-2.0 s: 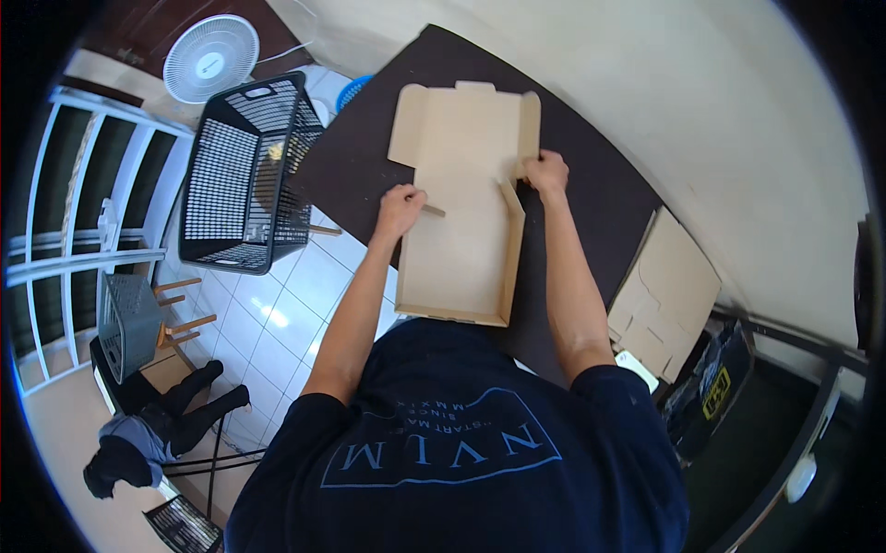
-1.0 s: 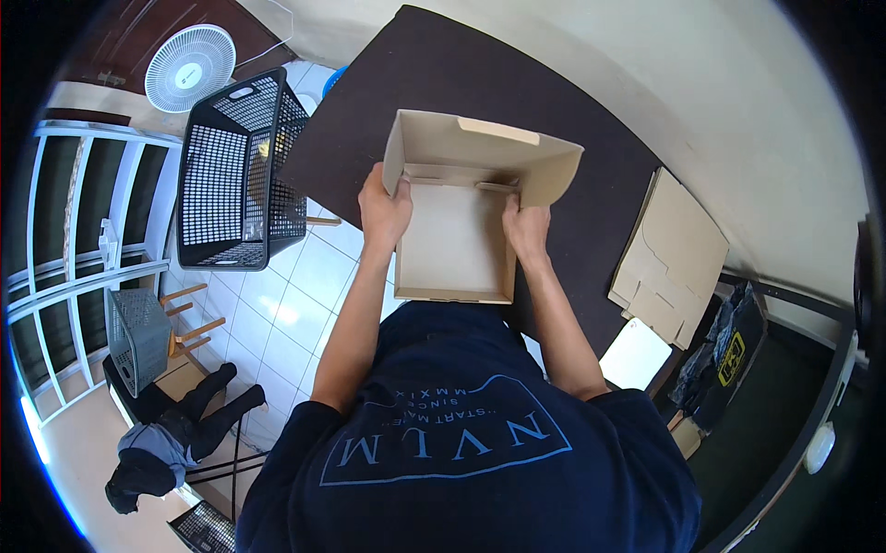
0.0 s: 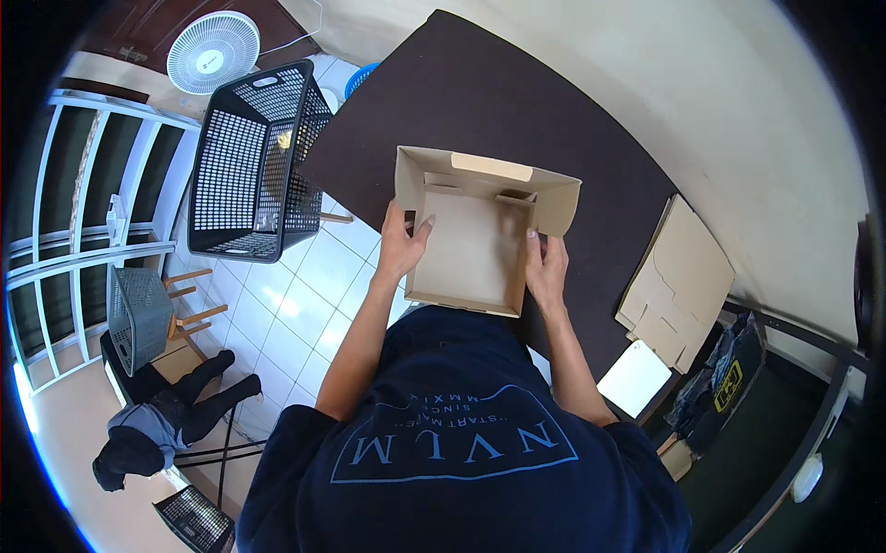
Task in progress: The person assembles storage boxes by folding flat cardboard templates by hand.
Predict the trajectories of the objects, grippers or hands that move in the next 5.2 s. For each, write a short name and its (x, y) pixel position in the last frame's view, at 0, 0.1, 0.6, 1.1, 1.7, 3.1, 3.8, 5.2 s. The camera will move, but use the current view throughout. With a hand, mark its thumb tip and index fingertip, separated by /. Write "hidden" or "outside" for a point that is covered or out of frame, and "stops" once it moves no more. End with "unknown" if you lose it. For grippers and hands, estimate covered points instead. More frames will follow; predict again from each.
brown cardboard box: (473, 225) (472, 225) (470, 250) (465, 140) (469, 38) (458, 51) (483, 35) (466, 33)
left hand: (429, 218)/(418, 197) (426, 209)/(418, 190) (413, 232)/(419, 215) (433, 110)/(426, 100) (378, 128)/(365, 108) (353, 283)/(348, 274) (369, 284)/(369, 276) (451, 118)/(435, 94)
right hand: (531, 233)/(536, 223) (532, 231)/(536, 223) (530, 245)/(531, 231) (518, 139)/(528, 134) (519, 43)/(517, 57) (479, 66)/(480, 51) outside (552, 21)/(543, 2)

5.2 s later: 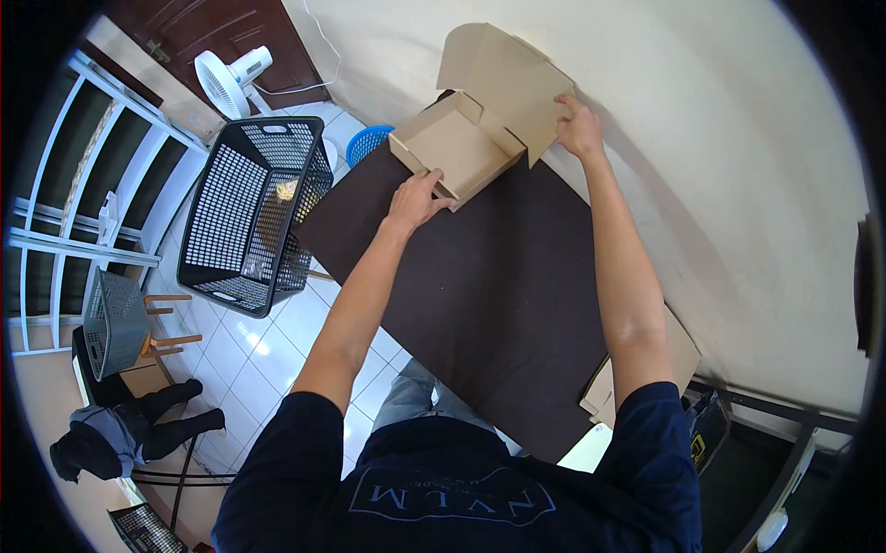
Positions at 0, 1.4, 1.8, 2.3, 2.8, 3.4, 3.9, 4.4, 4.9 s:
brown cardboard box: (478, 122) (451, 136) stops
flat cardboard box template: (671, 357) (639, 372) (641, 373) (650, 369) (671, 386) (505, 336) (487, 310) (482, 288) (531, 309)
left hand: (451, 207)/(439, 180) (444, 320)/(440, 307) (480, 370)/(480, 358) (504, 385)/(505, 374) (537, 375)/(528, 354) (417, 305)/(412, 277) (433, 240)/(448, 217) (481, 382)/(488, 355) (473, 382)/(495, 354)
right hand: (560, 121)/(556, 99) (662, 410)/(665, 415) (662, 391)/(668, 402) (680, 385)/(687, 391) (705, 405)/(712, 400) (549, 338)/(567, 330) (499, 370)/(525, 354) (534, 352)/(543, 334) (636, 374)/(644, 368)

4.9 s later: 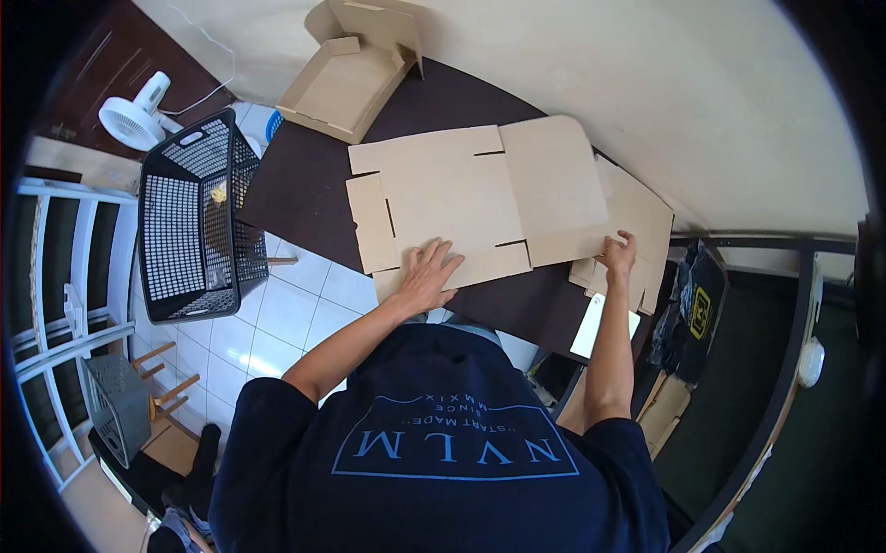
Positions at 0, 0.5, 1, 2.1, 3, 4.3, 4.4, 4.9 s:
left hand: (452, 293)/(462, 256) (443, 293)/(450, 262) (523, 261)/(524, 233) (527, 273)/(523, 229) (431, 267)/(433, 255) (405, 235)/(399, 212) (405, 248)/(401, 228) (418, 315)/(425, 283)
right hand: (609, 236)/(615, 229) (555, 261)/(549, 241) (524, 221)/(524, 201) (536, 251)/(544, 226) (511, 269)/(508, 265) (496, 230)/(516, 222) (508, 217)/(528, 214) (464, 277)/(481, 251)

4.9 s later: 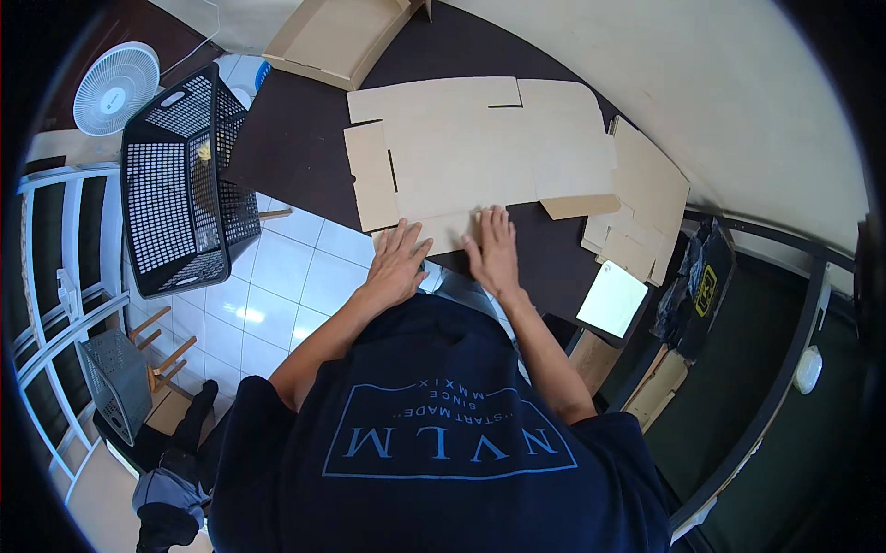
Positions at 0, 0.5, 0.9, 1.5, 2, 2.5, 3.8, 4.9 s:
left hand: (423, 275)/(431, 241) (421, 274)/(429, 239) (393, 256)/(385, 239) (424, 275)/(417, 238) (371, 200)/(354, 190) (422, 203)/(419, 185) (398, 174)/(382, 155) (365, 119)/(352, 102)
right hand: (474, 236)/(492, 209) (470, 254)/(500, 225) (484, 229)/(494, 213) (433, 232)/(442, 225) (430, 232)/(443, 227) (435, 190)/(436, 172) (423, 191)/(413, 191) (409, 109)/(407, 95)

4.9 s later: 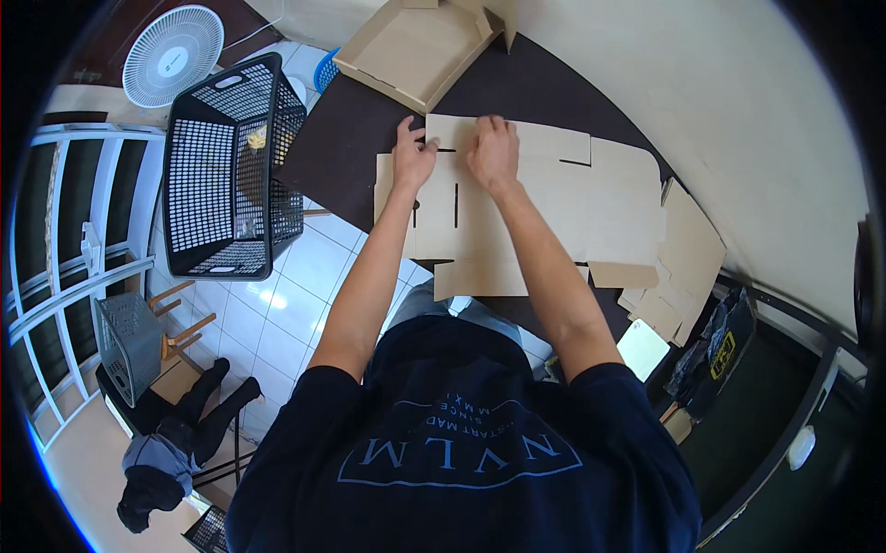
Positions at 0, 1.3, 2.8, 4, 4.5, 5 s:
left hand: (432, 142)/(421, 121) (427, 183)/(438, 168) (482, 151)/(470, 119) (486, 155)/(473, 122) (481, 151)/(468, 119) (515, 157)/(509, 123)
right hand: (479, 141)/(479, 126) (474, 186)/(489, 154) (526, 141)/(536, 132) (515, 161)/(547, 146) (612, 169)/(635, 150) (618, 165)/(617, 148)

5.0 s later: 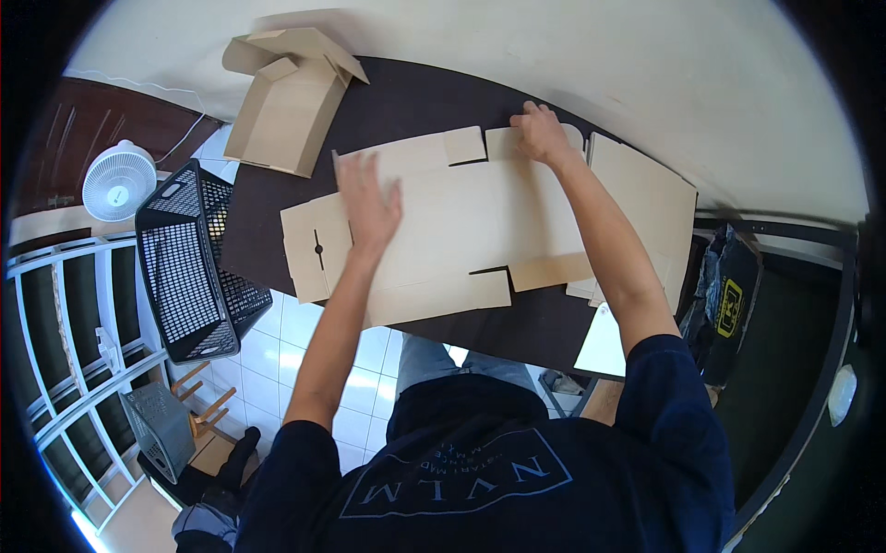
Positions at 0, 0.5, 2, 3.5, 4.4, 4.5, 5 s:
flat cardboard box template: (440, 224) (455, 229) (466, 235) (449, 221) (389, 217) (390, 217) (393, 209)
left hand: (399, 183)/(377, 154) (485, 207)/(494, 179) (484, 201)/(486, 175) (499, 263)/(498, 252) (392, 125)/(422, 135) (402, 126)/(418, 140) (475, 101)/(465, 119)
right hand: (524, 144)/(518, 126) (480, 199)/(493, 171) (579, 227)/(584, 213) (590, 250)/(597, 235) (453, 308)/(441, 274) (451, 307)/(440, 273) (531, 271)/(524, 250)

